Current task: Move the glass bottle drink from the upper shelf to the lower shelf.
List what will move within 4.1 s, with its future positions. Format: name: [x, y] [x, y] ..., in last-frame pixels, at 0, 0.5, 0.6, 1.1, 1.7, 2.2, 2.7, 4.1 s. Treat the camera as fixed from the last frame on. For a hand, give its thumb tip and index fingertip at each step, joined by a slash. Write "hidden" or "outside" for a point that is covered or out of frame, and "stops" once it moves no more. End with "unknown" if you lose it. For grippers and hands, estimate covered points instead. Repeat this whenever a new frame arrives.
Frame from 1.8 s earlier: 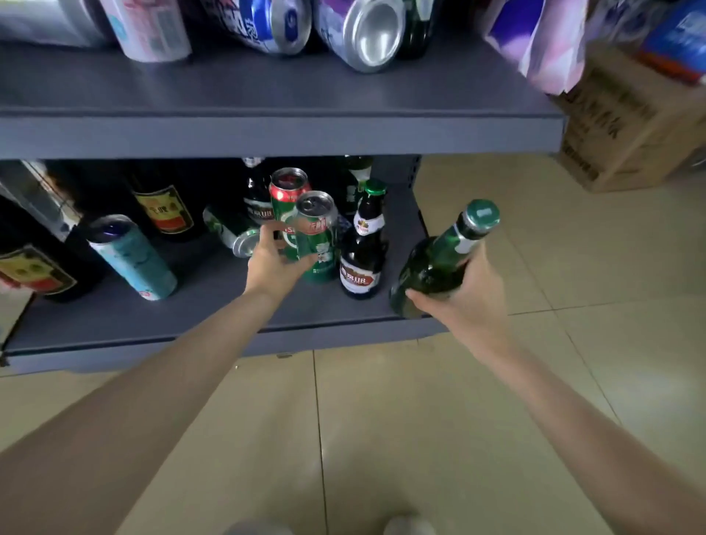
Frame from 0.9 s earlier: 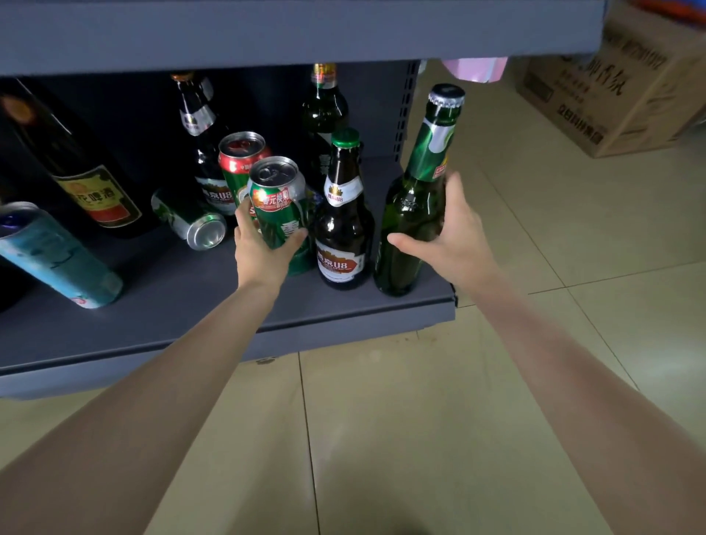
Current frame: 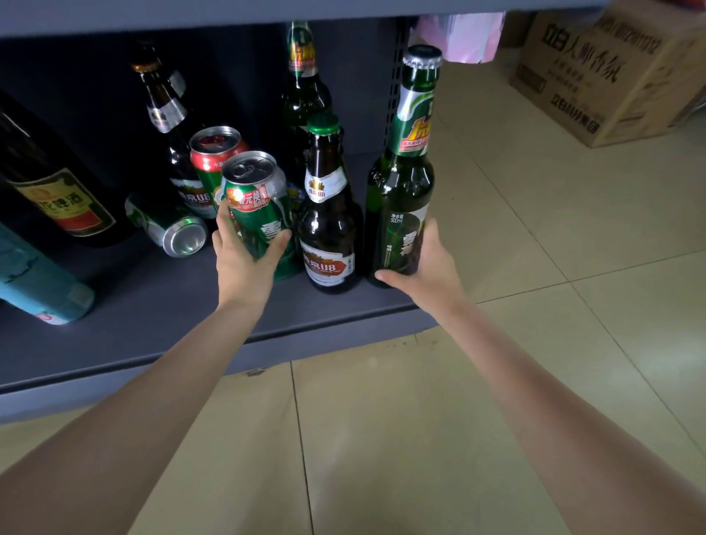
green glass Snow beer bottle: [402, 182] [373, 125] [367, 125] [349, 137] stops
brown Yanjing bottle with green cap: [328, 215] [328, 215] [328, 215] [328, 215] [314, 244] [88, 258] [19, 229] outside
short green Snow beer can: [165, 224] [165, 224] [165, 224] [165, 224] [165, 224] [165, 224] hidden [240, 315]
left hand: [287, 229]/[228, 193] [286, 233]/[229, 189] [288, 232]/[230, 191] [281, 249]/[232, 194] [127, 339]/[99, 292] [47, 359]/[10, 301] [50, 367]/[16, 310] [202, 303]/[214, 291]
right hand: [372, 271]/[404, 221] [356, 206]/[382, 171] [352, 201]/[377, 167] [356, 219]/[349, 196] [295, 286]/[324, 220] [106, 300]/[125, 228] [92, 270]/[107, 194] [286, 284]/[291, 260]

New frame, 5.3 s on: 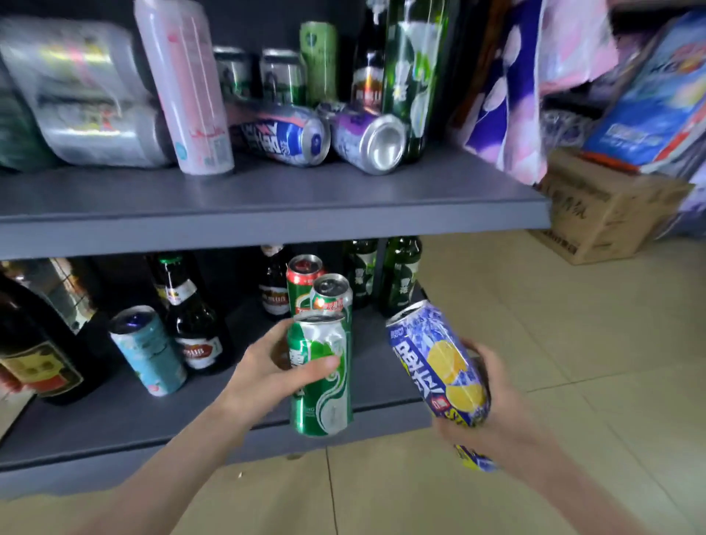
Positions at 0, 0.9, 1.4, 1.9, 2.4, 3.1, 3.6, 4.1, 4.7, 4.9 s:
short green Snow beer can: [320, 373] [271, 158] [259, 148] hidden hidden hidden hidden hidden hidden hidden
blue and yellow lemon Strong can: [443, 381] [441, 89] [452, 89] [274, 102] [255, 136] hidden hidden hidden hidden hidden
purple grape Strong can: [362, 137] [362, 137] [362, 137] [349, 123] [399, 186] hidden hidden hidden hidden hidden
left hand: [343, 365]/[325, 324] [301, 95]/[245, 73] [283, 105]/[193, 43] outside/[260, 26] [265, 37]/[257, 58] unknown
right hand: [430, 427]/[449, 351] [396, 145]/[453, 42] [404, 132]/[451, 49] [343, 79]/[355, 66] [375, 175]/[407, 120] unknown

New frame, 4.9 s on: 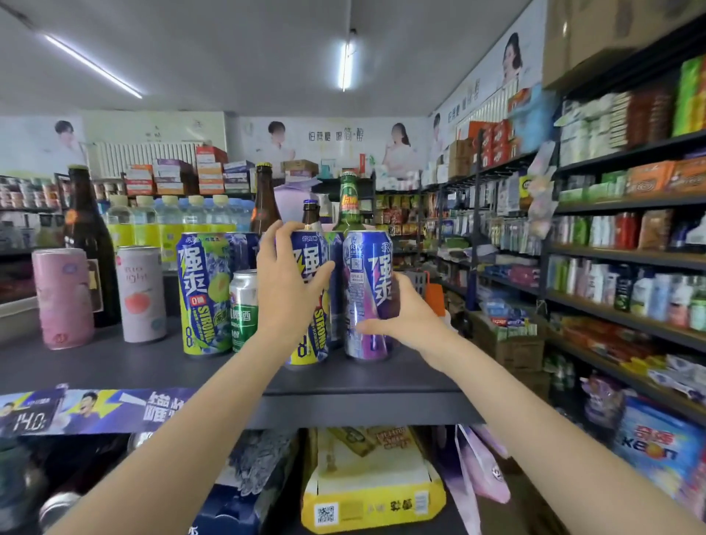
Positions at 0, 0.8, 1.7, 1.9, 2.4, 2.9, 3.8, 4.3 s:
blue and yellow lemon Strong can: [310, 299] [303, 284] [303, 284] [303, 284] hidden hidden hidden hidden
purple grape Strong can: [367, 295] [402, 292] [382, 298] [382, 298] hidden hidden hidden hidden
green glass Snow beer bottle: [349, 207] [356, 246] [466, 301] [343, 507] outside outside outside outside
left hand: [328, 257]/[301, 223] [411, 269]/[367, 221] [282, 328]/[254, 290] outside/[116, 500] outside outside outside outside
right hand: [353, 323]/[375, 276] [340, 267]/[344, 240] [461, 333]/[422, 230] outside/[326, 388] outside outside outside outside

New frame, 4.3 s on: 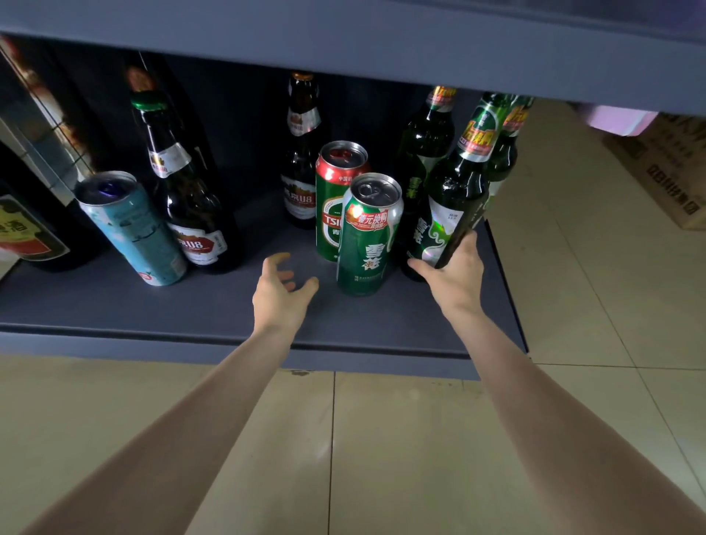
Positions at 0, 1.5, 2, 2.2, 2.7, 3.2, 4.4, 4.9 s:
green glass Snow beer bottle: [455, 193] [446, 205] stops
green Tsingtao can with red rim: [336, 199] [279, 296] hidden hidden hidden hidden hidden hidden
tall green Snow beer can: [368, 234] [423, 298] hidden hidden hidden hidden hidden hidden
left hand: [314, 273]/[288, 249] [313, 331]/[297, 286] unknown
right hand: [408, 259]/[444, 238] [385, 330]/[427, 289] unknown

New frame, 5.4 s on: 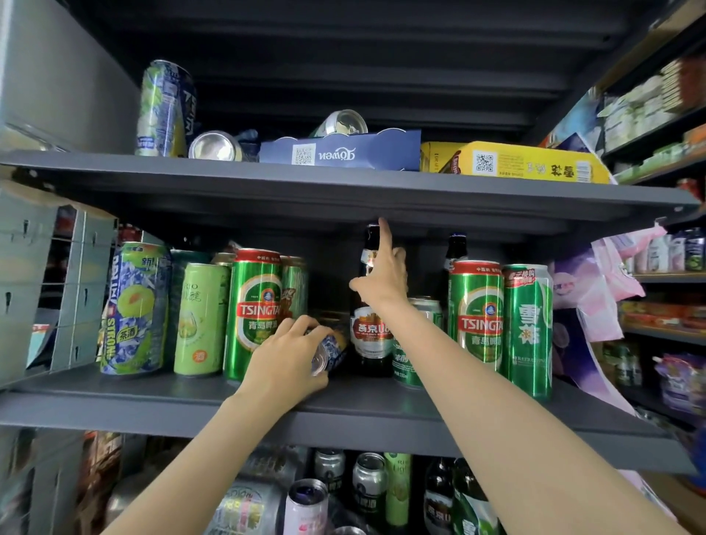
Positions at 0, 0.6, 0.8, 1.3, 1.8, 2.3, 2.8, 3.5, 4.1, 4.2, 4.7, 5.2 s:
brown Yanjing bottle with purple cap: [372, 303] [367, 298] [370, 299] [368, 298] outside outside outside outside outside outside hidden hidden
slim light blue can: outside outside outside outside outside outside outside outside outside outside [418, 380] [418, 346]
left hand: [330, 361]/[335, 314] [333, 365]/[333, 315] [360, 361]/[340, 298] [363, 365]/[341, 292] outside outside outside outside outside outside [311, 339]/[299, 307] [345, 372]/[331, 322]
right hand: [358, 284]/[382, 219] [344, 269]/[374, 214] [348, 268]/[381, 215] [359, 263]/[385, 216] outside/[281, 445] outside outside outside outside outside [380, 456]/[417, 378] [400, 389]/[421, 335]

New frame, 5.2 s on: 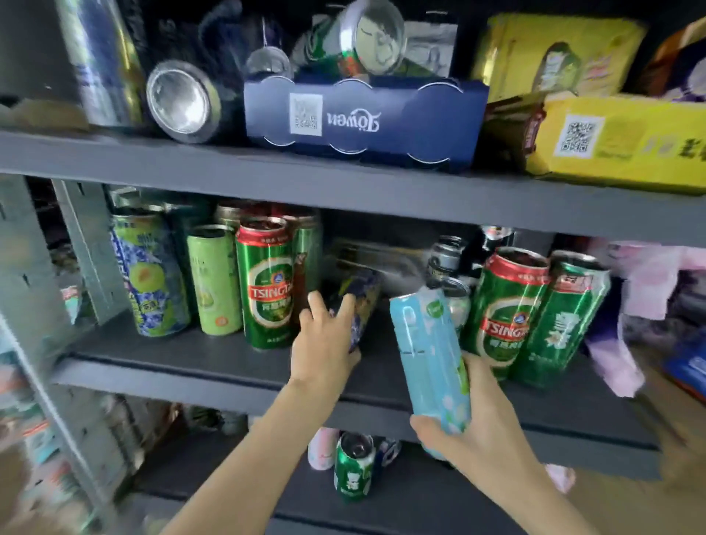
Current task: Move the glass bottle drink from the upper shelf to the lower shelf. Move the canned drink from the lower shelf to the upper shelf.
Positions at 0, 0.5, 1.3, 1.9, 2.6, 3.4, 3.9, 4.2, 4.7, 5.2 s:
slim light blue can: [431, 366] [600, 280] hidden outside outside outside outside outside outside hidden
blue and yellow lemon Strong can: [355, 303] hidden outside outside outside hidden hidden hidden hidden hidden

